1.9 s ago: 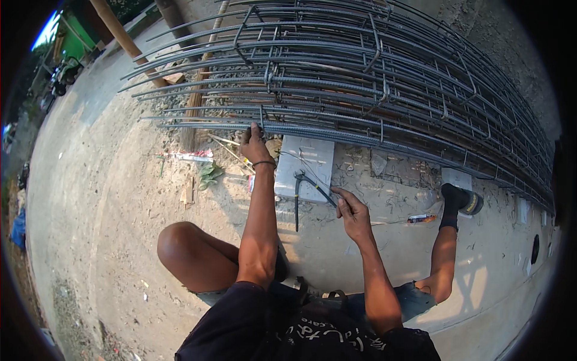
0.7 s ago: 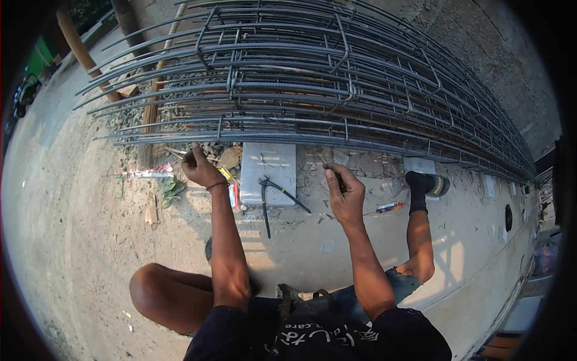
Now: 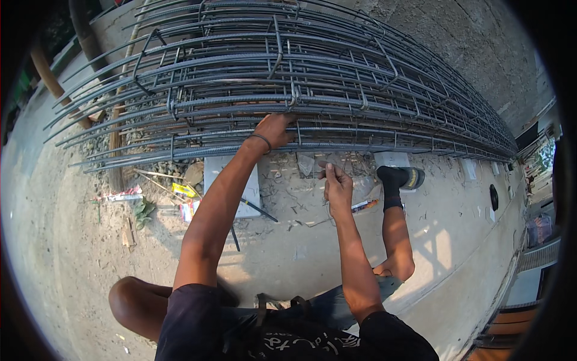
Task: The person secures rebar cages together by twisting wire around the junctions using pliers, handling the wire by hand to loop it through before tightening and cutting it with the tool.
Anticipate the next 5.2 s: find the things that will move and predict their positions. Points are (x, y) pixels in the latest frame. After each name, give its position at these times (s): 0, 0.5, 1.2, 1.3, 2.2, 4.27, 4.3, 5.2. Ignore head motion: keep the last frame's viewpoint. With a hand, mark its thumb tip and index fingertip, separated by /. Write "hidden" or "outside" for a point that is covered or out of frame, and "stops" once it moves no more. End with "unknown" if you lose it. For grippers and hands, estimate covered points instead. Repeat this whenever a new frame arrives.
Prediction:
thin length of tie wire: (325, 168) (295, 183) (295, 181) (296, 181) (352, 166) hidden hidden (188, 164)
left hand: (294, 133)/(298, 117) (289, 133)/(294, 124) (285, 130)/(296, 119) (286, 129)/(297, 118) (288, 126)/(296, 117) (170, 164)/(173, 160) (171, 165)/(174, 158) (178, 159)/(181, 166)
right hand: (327, 166)/(320, 165) (309, 143)/(310, 150) (307, 144)/(309, 151) (310, 143)/(310, 151) (361, 174)/(359, 165) (250, 144)/(230, 132) (244, 141)/(224, 130) (194, 165)/(198, 163)

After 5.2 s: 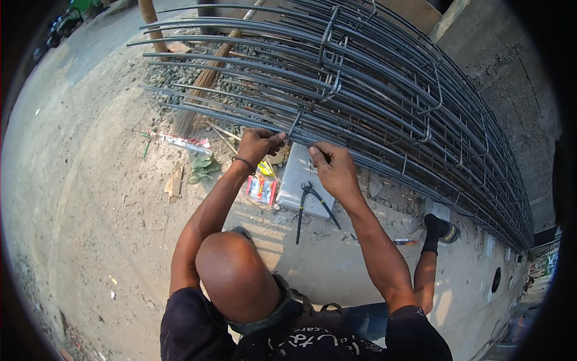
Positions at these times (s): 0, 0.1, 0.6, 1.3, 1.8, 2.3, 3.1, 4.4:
thin length of tie wire: (304, 146) (305, 144) (364, 145) (308, 146) (292, 140) (288, 139) (287, 142) (283, 141)
left hand: (284, 135)/(281, 142) (284, 135)/(281, 140) (281, 134)/(275, 135) (301, 120)/(297, 111) (290, 127)/(292, 109) (288, 133)/(290, 124) (278, 149)/(288, 143) (285, 122)/(286, 118)
right hand: (314, 151)/(314, 149) (317, 148)/(316, 148) (368, 149)/(368, 144) (311, 152)/(307, 150) (294, 146)/(290, 143) (288, 143)/(288, 138) (287, 145)/(289, 143) (286, 147)/(288, 146)

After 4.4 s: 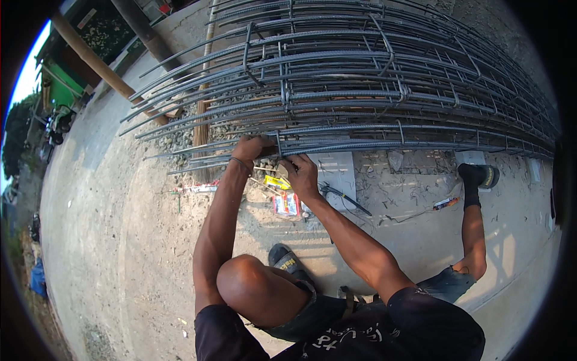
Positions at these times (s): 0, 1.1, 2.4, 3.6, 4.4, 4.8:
thin length of tie wire: (279, 158) (273, 157) (284, 158) (278, 192) (286, 200) (291, 214)
left hand: (272, 141)/(274, 136) (270, 146)/(262, 138) (281, 166)/(272, 148) (267, 163)/(269, 159) (275, 173)/(277, 167) (261, 150)/(255, 151)

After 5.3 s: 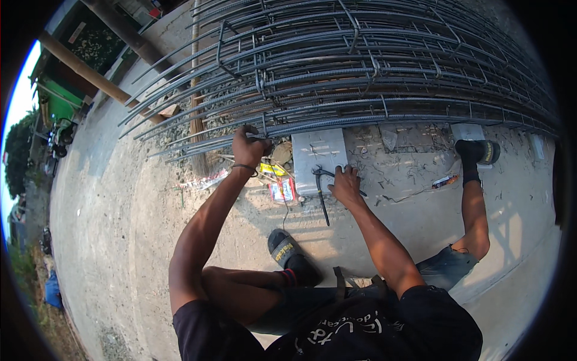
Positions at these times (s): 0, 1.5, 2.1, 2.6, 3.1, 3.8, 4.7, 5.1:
black-handled tie-wire pliers: (325, 180) (284, 173) (287, 169) (276, 171) (278, 165) (279, 178) (286, 167) (278, 172)
thin length of tie wire: (281, 190) (280, 192) (278, 192) (275, 198) (282, 203) (281, 217) hidden hidden
left hand: (266, 138)/(259, 133) (266, 145)/(266, 144) (268, 146)/(269, 145) (268, 154)/(270, 149) (280, 156)/(281, 154) (284, 153)/(278, 163) (285, 148)/(291, 160) (278, 157)/(280, 171)
right hand: (330, 187)/(339, 171) (283, 189)/(285, 177) (294, 183)/(293, 173) (280, 188)/(281, 179) (289, 185)/(286, 176) (280, 207)/(270, 204) (288, 184)/(295, 180) (268, 212)/(282, 200)

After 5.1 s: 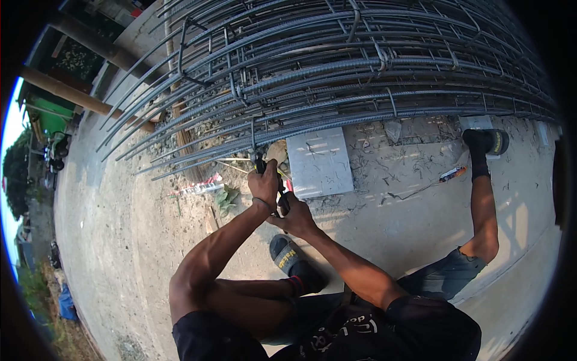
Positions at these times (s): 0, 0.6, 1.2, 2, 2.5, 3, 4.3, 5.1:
black-handled tie-wire pliers: (273, 183) (255, 187) (274, 184) (281, 186) (282, 182) (284, 175) (293, 180) (287, 172)
thin length of tie wire: hidden (251, 267) (278, 260) (309, 250) (314, 255) (316, 252) (326, 242) (276, 181)
left hand: (273, 161)/(276, 176) (269, 161)/(264, 171) (280, 159)/(278, 169) (277, 162)/(284, 167) (281, 158)/(287, 156) (273, 154)/(283, 156) (277, 151)/(281, 154) (275, 155)/(270, 150)
right hand: (267, 221)/(282, 205) (239, 213)/(243, 227) (271, 215)/(288, 202) (277, 212)/(283, 204) (276, 215)/(296, 191) (293, 202)/(291, 185) (307, 198)/(298, 194) (288, 181)/(280, 180)

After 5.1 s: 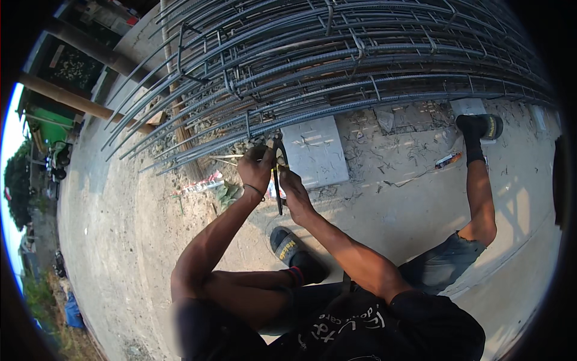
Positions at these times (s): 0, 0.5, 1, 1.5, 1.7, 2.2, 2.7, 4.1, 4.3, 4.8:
black-handled tie-wire pliers: (280, 167) (285, 174) (275, 175) (283, 157) (283, 153) (284, 146) (333, 166) (327, 190) (310, 184) (277, 166)
thin length of tie wire: (270, 176) (261, 198) (242, 226) (248, 226) (235, 245) (297, 217) (265, 220) (244, 165) (249, 159) (255, 154)
left hand: (267, 151)/(263, 147) (269, 153)/(272, 146) (272, 161)/(277, 155) (287, 200)/(279, 198) (278, 192)/(269, 194) (301, 205)/(309, 204) (278, 171)/(277, 158) (242, 148)/(245, 142) (249, 153)/(249, 146) (262, 165)/(254, 146)
right hand: (281, 174)/(274, 175) (292, 176)/(291, 176) (283, 166)/(281, 171) (287, 154)/(291, 158) (290, 153)/(295, 156) (286, 151)/(286, 154) (335, 166)/(339, 169) (317, 192)/(319, 195) (305, 193)/(304, 187) (279, 178)/(281, 169)

